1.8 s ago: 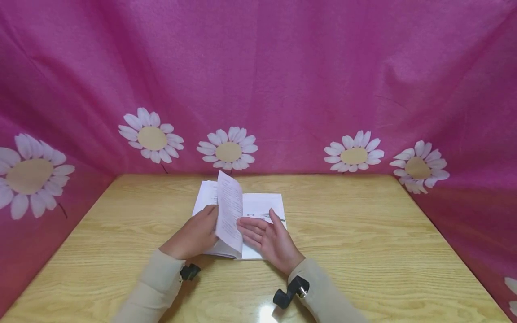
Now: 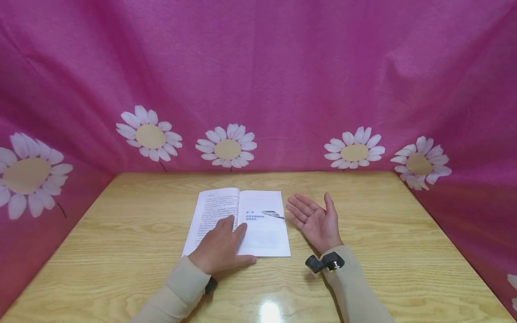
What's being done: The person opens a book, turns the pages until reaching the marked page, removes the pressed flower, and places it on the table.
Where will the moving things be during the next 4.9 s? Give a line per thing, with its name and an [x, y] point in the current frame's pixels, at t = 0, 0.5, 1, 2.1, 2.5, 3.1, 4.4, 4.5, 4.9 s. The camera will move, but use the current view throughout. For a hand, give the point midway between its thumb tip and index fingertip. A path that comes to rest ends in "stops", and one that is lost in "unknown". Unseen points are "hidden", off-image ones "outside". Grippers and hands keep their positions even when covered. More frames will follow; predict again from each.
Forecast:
left hand: [254, 240] [253, 239] [253, 236] [250, 235] [245, 226] [235, 217] [240, 223] [240, 226] [252, 238]
right hand: [311, 192] [308, 192] [309, 193] [303, 196] [290, 198] [246, 217] [252, 214] [259, 210] [290, 196]

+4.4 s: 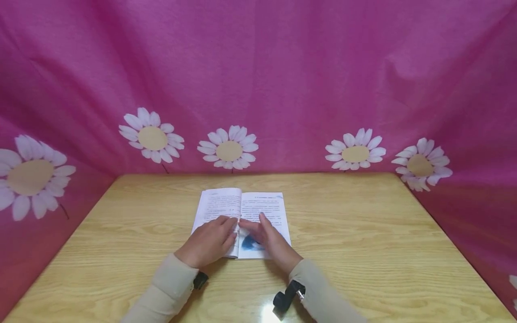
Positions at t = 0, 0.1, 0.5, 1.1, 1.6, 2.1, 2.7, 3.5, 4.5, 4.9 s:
left hand: [242, 224] [242, 227] [254, 239] [252, 241] [259, 241] [260, 238] [248, 227] [253, 229] [230, 216] [208, 200]
right hand: [253, 215] [261, 211] [292, 198] [303, 196] unknown

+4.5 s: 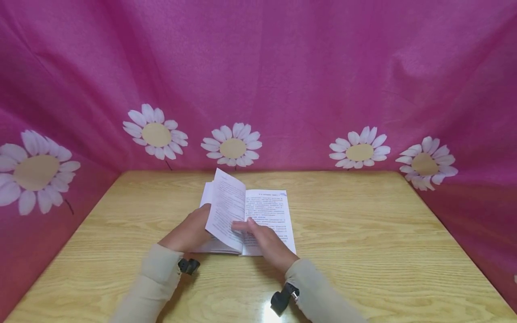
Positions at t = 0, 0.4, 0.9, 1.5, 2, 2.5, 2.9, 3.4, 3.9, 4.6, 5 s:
left hand: [233, 213] [211, 197] [257, 218] [255, 218] [259, 233] [264, 240] [263, 239] [262, 239] [262, 237] [258, 239] [258, 229]
right hand: [244, 220] [241, 223] [247, 222] [249, 218] [280, 203] [315, 191] [315, 192] [314, 192] [316, 191] [308, 195] [303, 197]

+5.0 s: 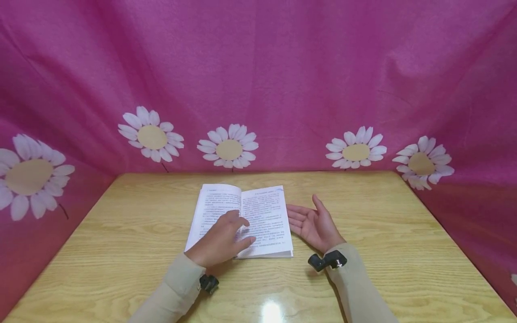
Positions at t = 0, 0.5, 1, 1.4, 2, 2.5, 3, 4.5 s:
left hand: [255, 231] [215, 228] [213, 231] [208, 225] [215, 213] [235, 232] [242, 234] [245, 234]
right hand: [300, 198] [294, 199] [261, 206] [236, 220] [235, 224] [240, 216] [295, 192] [308, 192]

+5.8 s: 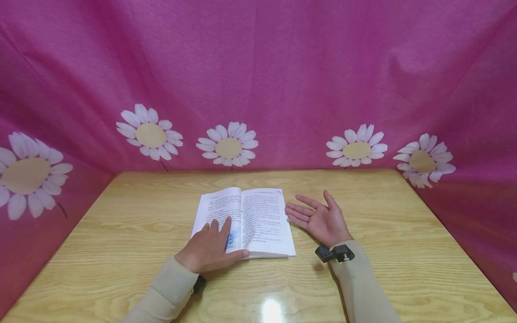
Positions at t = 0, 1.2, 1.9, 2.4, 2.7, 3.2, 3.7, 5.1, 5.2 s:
left hand: [243, 231] [235, 227] [226, 224] [204, 202] [236, 220] [247, 234] [249, 240] [257, 237] [257, 236]
right hand: [310, 191] [272, 199] [258, 204] [259, 206] [259, 206] [264, 205] [302, 192] stops

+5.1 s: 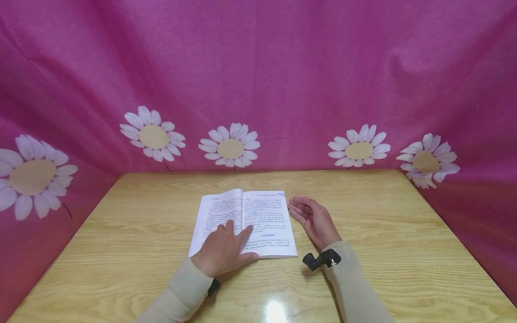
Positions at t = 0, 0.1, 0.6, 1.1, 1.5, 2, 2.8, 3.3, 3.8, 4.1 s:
left hand: [258, 237] [258, 237] [256, 234] [255, 235] [255, 235] [253, 234] [236, 221] [228, 222] [215, 205] [246, 221]
right hand: [301, 196] [301, 196] [304, 198] [303, 198] [289, 204] [288, 215] [260, 203] [237, 222] [231, 232] [225, 236]

